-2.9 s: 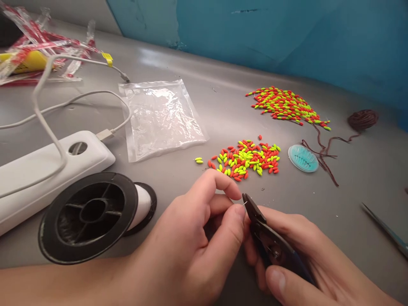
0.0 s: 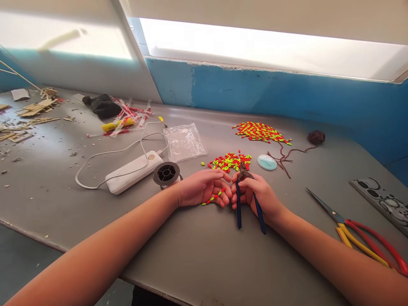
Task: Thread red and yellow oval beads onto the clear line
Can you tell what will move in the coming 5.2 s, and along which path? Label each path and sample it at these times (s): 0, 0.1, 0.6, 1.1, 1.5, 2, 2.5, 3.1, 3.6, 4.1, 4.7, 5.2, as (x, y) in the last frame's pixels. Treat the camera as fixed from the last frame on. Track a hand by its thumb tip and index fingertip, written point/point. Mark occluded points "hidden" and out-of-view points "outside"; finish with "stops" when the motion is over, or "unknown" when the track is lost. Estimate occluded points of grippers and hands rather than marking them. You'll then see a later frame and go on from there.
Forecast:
blue-handled cutting pliers: (246, 192) (245, 193) (245, 196) (252, 199) (240, 201) (238, 204) stops
clear line strung with red and yellow beads: (215, 197) (215, 197) (214, 199) (212, 192) (209, 197) hidden hidden hidden (214, 195) (219, 194) (218, 185) (223, 186)
left hand: (226, 174)/(235, 182) (227, 175)/(235, 183) (229, 178)/(235, 185) (226, 173)/(230, 183) (225, 176)/(228, 186) (232, 180)/(229, 194) (231, 192)/(204, 196) (234, 203)/(209, 202) (232, 188)/(231, 191) (231, 187)/(228, 191) (227, 182)/(226, 189) (229, 181)/(226, 184)
right hand: (232, 174)/(225, 175) (232, 174)/(225, 175) (233, 175)/(225, 176) (232, 189)/(230, 188) (235, 184)/(235, 178) (241, 175)/(235, 172) (242, 180)/(237, 181) (232, 197)/(226, 196) (233, 191)/(230, 191) (236, 188)/(233, 185) stops

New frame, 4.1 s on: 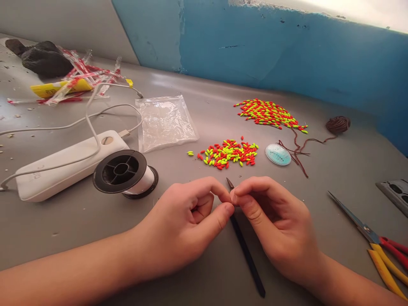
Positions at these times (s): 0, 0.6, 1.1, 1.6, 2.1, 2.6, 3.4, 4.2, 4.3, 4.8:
clear line strung with red and yellow beads: (210, 209) (210, 193) (218, 195) (220, 200) (221, 207) (221, 207) (222, 208) (221, 203) stops
left hand: (234, 201)/(225, 201) (225, 190)/(223, 201) (229, 188)/(223, 192) (229, 191)/(225, 197) (228, 206)/(230, 210) (224, 209)/(227, 212) (224, 209)/(229, 210) (225, 201)/(226, 209) (226, 202)/(226, 209) (226, 204)/(226, 212)
right hand: (240, 199)/(235, 196) (234, 199)/(231, 195) (235, 198)/(231, 198) (240, 190)/(237, 195) (236, 209)/(234, 207) (236, 208)/(233, 209) (231, 209)/(227, 217) (239, 200)/(245, 227) (237, 201)/(240, 227) (233, 212)/(243, 234)

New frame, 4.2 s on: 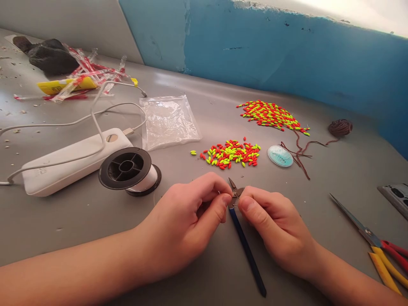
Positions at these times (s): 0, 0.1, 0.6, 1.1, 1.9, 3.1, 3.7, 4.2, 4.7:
clear line strung with red and yellow beads: (224, 201) (224, 201) (223, 202) (223, 202) (224, 204) (222, 204) (222, 211) stops
left hand: (229, 200)/(229, 207) (229, 201)/(230, 208) (230, 202)/(229, 211) (230, 202)/(229, 212) (231, 207)/(226, 215) (232, 208)/(229, 221) (227, 216)/(226, 229) (227, 218)/(227, 228) (233, 216)/(229, 231)
right hand: (242, 199)/(248, 226) (240, 200)/(243, 226) (236, 211)/(246, 232) (237, 211)/(252, 236) (234, 211)/(249, 234) (243, 200)/(262, 206) (235, 211)/(259, 210) (235, 213)/(262, 215) (235, 208)/(268, 215)

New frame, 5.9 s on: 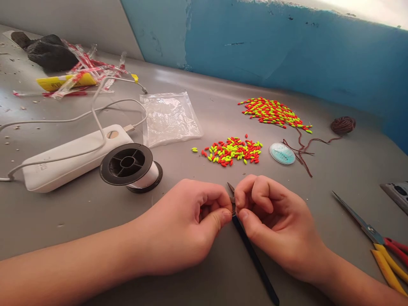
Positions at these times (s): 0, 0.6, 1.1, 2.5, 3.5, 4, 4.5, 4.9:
clear line strung with red and yellow beads: (224, 211) (224, 213) (225, 214) (203, 203) (204, 205) (204, 209) (204, 205) (210, 203)
left hand: (230, 218)/(221, 230) (228, 216)/(221, 232) (227, 218)/(226, 236) (226, 211)/(227, 226) (235, 214)/(227, 223) (232, 215)/(228, 226) (231, 213)/(227, 219) (230, 184)/(225, 194)
right hand: (241, 210)/(270, 216) (239, 214)/(268, 219) (242, 218)/(276, 222) (245, 212)/(278, 211) (244, 215)/(278, 224) (244, 220)/(283, 231) (245, 215)/(283, 225) (249, 190)/(251, 196)

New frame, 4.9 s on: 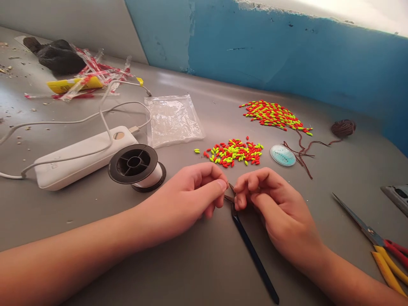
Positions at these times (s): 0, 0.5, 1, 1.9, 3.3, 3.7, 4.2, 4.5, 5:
clear line strung with red and yellow beads: (212, 202) (207, 206) (200, 205) (198, 204) (193, 208) (193, 211) (215, 200) (222, 196) (224, 202)
left hand: (231, 184)/(226, 194) (233, 183)/(225, 197) (230, 178)/(226, 186) (236, 177)/(225, 180) (221, 162)/(224, 183) (232, 176)/(220, 199) (239, 192)/(227, 200) (235, 195)/(234, 189) (238, 203)/(234, 208)
right hand: (249, 191)/(252, 196) (252, 181)/(247, 184) (251, 185)/(247, 186) (253, 180)/(247, 183) (252, 184)/(251, 175) (257, 176)/(256, 172) (255, 183)/(259, 185) (241, 187)/(245, 178) (239, 188)/(239, 189)

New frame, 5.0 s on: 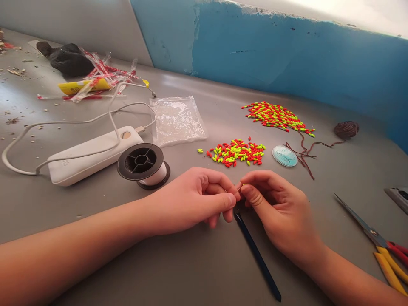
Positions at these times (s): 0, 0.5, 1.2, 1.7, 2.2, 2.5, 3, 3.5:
right hand: (241, 186)/(241, 187) (239, 190)/(238, 191) (240, 194)/(237, 196) (238, 194)/(237, 196) (238, 195)/(239, 201) (240, 196)/(242, 205) (240, 196)/(239, 202) (240, 195)/(239, 201)

